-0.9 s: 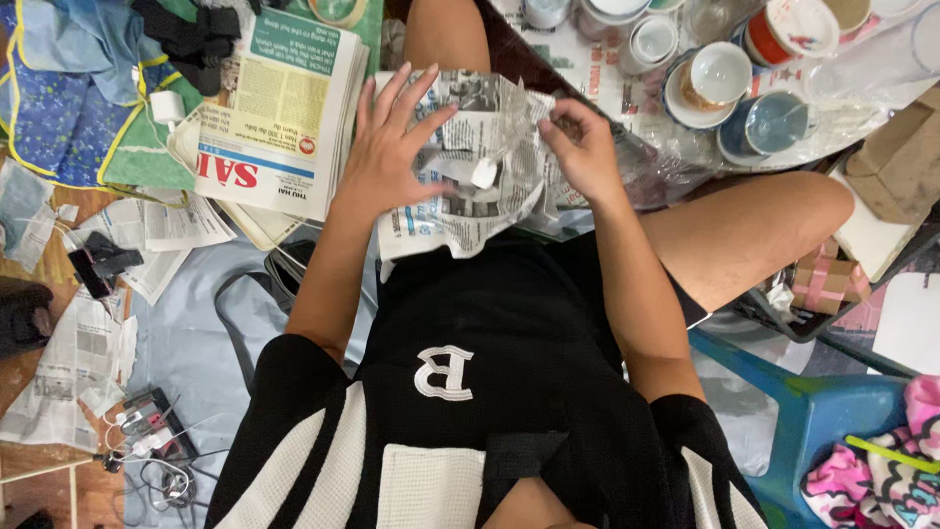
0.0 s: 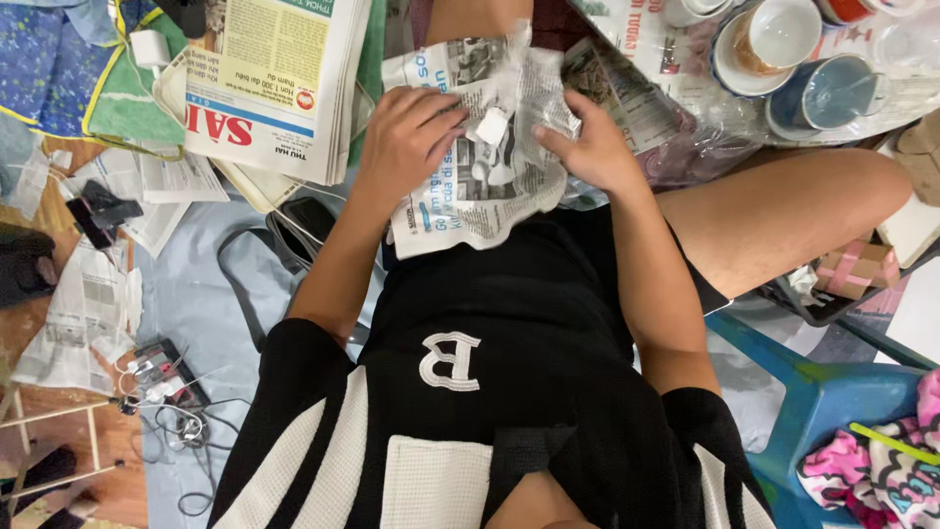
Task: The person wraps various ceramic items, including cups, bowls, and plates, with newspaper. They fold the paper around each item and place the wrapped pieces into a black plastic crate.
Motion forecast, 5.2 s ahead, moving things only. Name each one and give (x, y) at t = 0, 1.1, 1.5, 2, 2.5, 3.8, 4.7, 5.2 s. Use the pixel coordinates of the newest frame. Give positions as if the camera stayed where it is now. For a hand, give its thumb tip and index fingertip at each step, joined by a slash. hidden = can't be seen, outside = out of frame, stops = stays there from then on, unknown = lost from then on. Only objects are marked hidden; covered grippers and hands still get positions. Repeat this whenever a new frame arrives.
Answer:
newspaper sheet with blue headline: (477, 147) (493, 168) (470, 153) (462, 103) (474, 132) (477, 151) (488, 112) (475, 150)
small white ceramic piece: (492, 128) hidden hidden (448, 104) hidden hidden hidden hidden
left hand: (464, 129)/(461, 111) (482, 237)/(472, 210) (419, 123)/(399, 13) (414, 51)/(404, 36) (435, 68)/(431, 48) (390, 102)/(416, 78) (427, 98)/(421, 77) (412, 148)/(423, 143)
right hand: (536, 129)/(554, 88) (540, 145)/(543, 106) (559, 105)/(563, 74) (553, 103)/(611, 28) (542, 57)/(546, 44) (550, 115)/(546, 99) (552, 114)/(566, 75) (566, 202)/(547, 171)

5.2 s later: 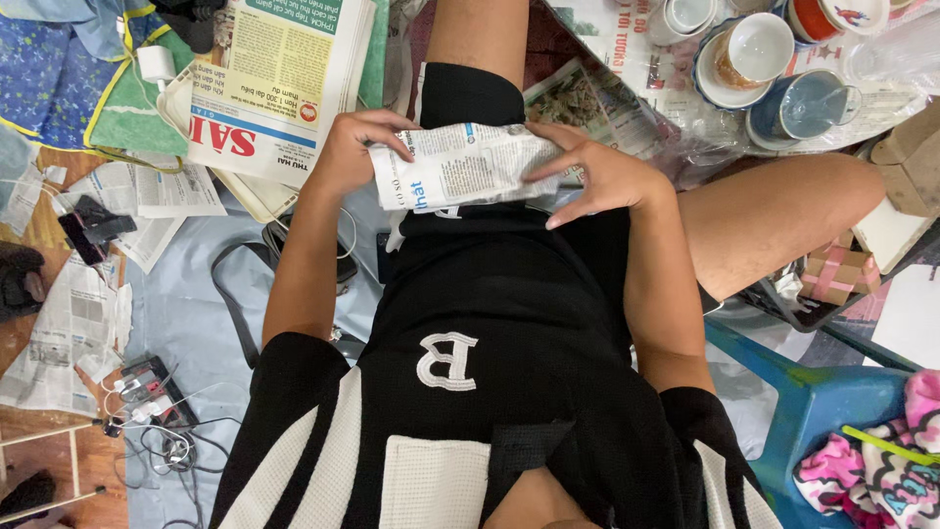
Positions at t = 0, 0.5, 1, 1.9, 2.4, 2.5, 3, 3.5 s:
newspaper sheet with blue headline: (467, 166) (475, 187) (519, 104) (513, 151) hidden hidden hidden hidden
left hand: (405, 164)/(416, 158) (472, 178)/(458, 142) (511, 141)/(486, 120) (481, 139)/(488, 115) unknown
right hand: (554, 217)/(536, 187) (517, 202)/(526, 188) (487, 201)/(553, 117) (542, 131)/(536, 107) (483, 90)/(490, 12) (479, 92)/(482, 20) (482, 98)/(484, 43) (715, 62)/(716, 35)

